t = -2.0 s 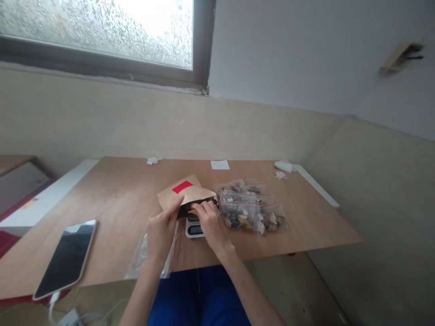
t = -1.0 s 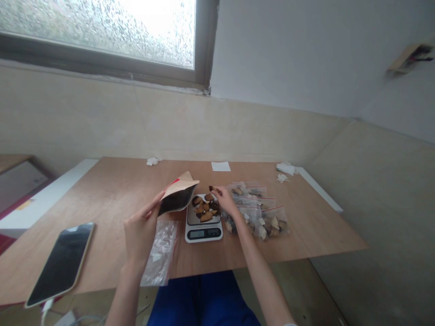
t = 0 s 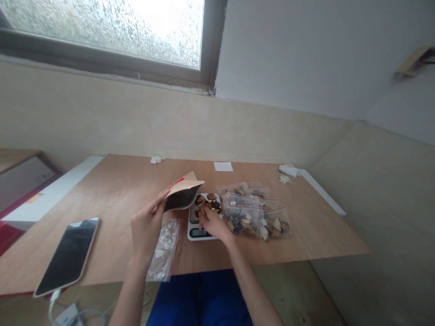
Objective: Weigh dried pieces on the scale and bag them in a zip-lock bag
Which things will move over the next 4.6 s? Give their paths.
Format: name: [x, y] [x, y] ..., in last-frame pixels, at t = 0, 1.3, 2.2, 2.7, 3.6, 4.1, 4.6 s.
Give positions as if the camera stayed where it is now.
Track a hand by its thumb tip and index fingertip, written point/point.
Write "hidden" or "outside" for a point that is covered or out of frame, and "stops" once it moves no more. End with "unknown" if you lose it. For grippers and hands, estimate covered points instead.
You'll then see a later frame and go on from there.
brown kraft paper pouch: [182, 190] [176, 187] [170, 182] stops
clear zip-lock bag: [164, 248] [164, 248] [164, 248] [163, 240] [165, 238] [187, 230] [182, 220]
left hand: [166, 200]/[166, 191] [159, 183]/[159, 178] [164, 217]/[166, 213] [175, 248]/[167, 255] [179, 229]/[173, 237] [186, 234]/[182, 244] [169, 214]/[172, 219]
right hand: [199, 213]/[197, 217] [218, 218]/[216, 219] [240, 227]/[237, 223] [238, 221]/[234, 220] [219, 221]/[213, 222] [189, 230]/[187, 237] [216, 216]/[220, 203]

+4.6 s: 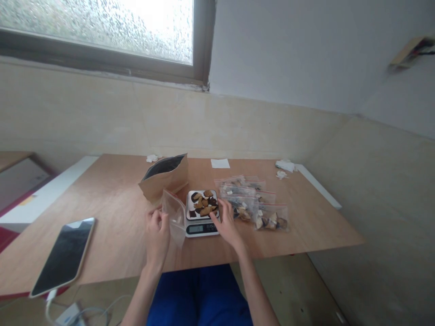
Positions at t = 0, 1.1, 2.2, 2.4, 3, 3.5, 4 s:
clear zip-lock bag: [175, 217] [183, 221] [182, 224] [181, 224] [171, 216] stops
left hand: [165, 212]/[168, 217] [176, 212]/[174, 222] [178, 217]/[180, 219] [175, 216]/[178, 218] [162, 215]/[164, 211] [165, 218]/[166, 209] [168, 219]/[166, 210]
right hand: [212, 212]/[217, 200] [202, 207]/[208, 204] [182, 197]/[186, 205] [180, 195]/[181, 203] [192, 212]/[194, 207] [199, 210]/[193, 207] [184, 214]/[179, 211]

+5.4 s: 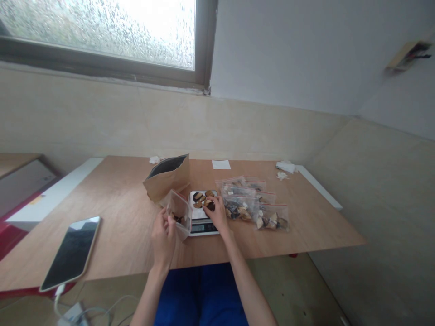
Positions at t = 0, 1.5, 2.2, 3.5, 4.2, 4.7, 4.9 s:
clear zip-lock bag: [179, 215] [175, 218] [177, 220] [180, 223] stops
bunch of brown dried pieces: [206, 201] [198, 198] [196, 202] [180, 216] stops
dark-edged dried slice: [209, 193] [209, 193] [209, 193] [209, 193] [201, 195] [193, 197] [181, 219]
left hand: [171, 216]/[173, 210] [163, 217]/[166, 223] [166, 217]/[169, 222] [171, 217]/[174, 218] [168, 217]/[172, 222] stops
right hand: [205, 206]/[206, 198] [197, 194]/[194, 190] [193, 201]/[195, 199] [175, 198]/[180, 205] [205, 198]/[200, 192] [193, 198]/[190, 189] [191, 202]/[188, 195]

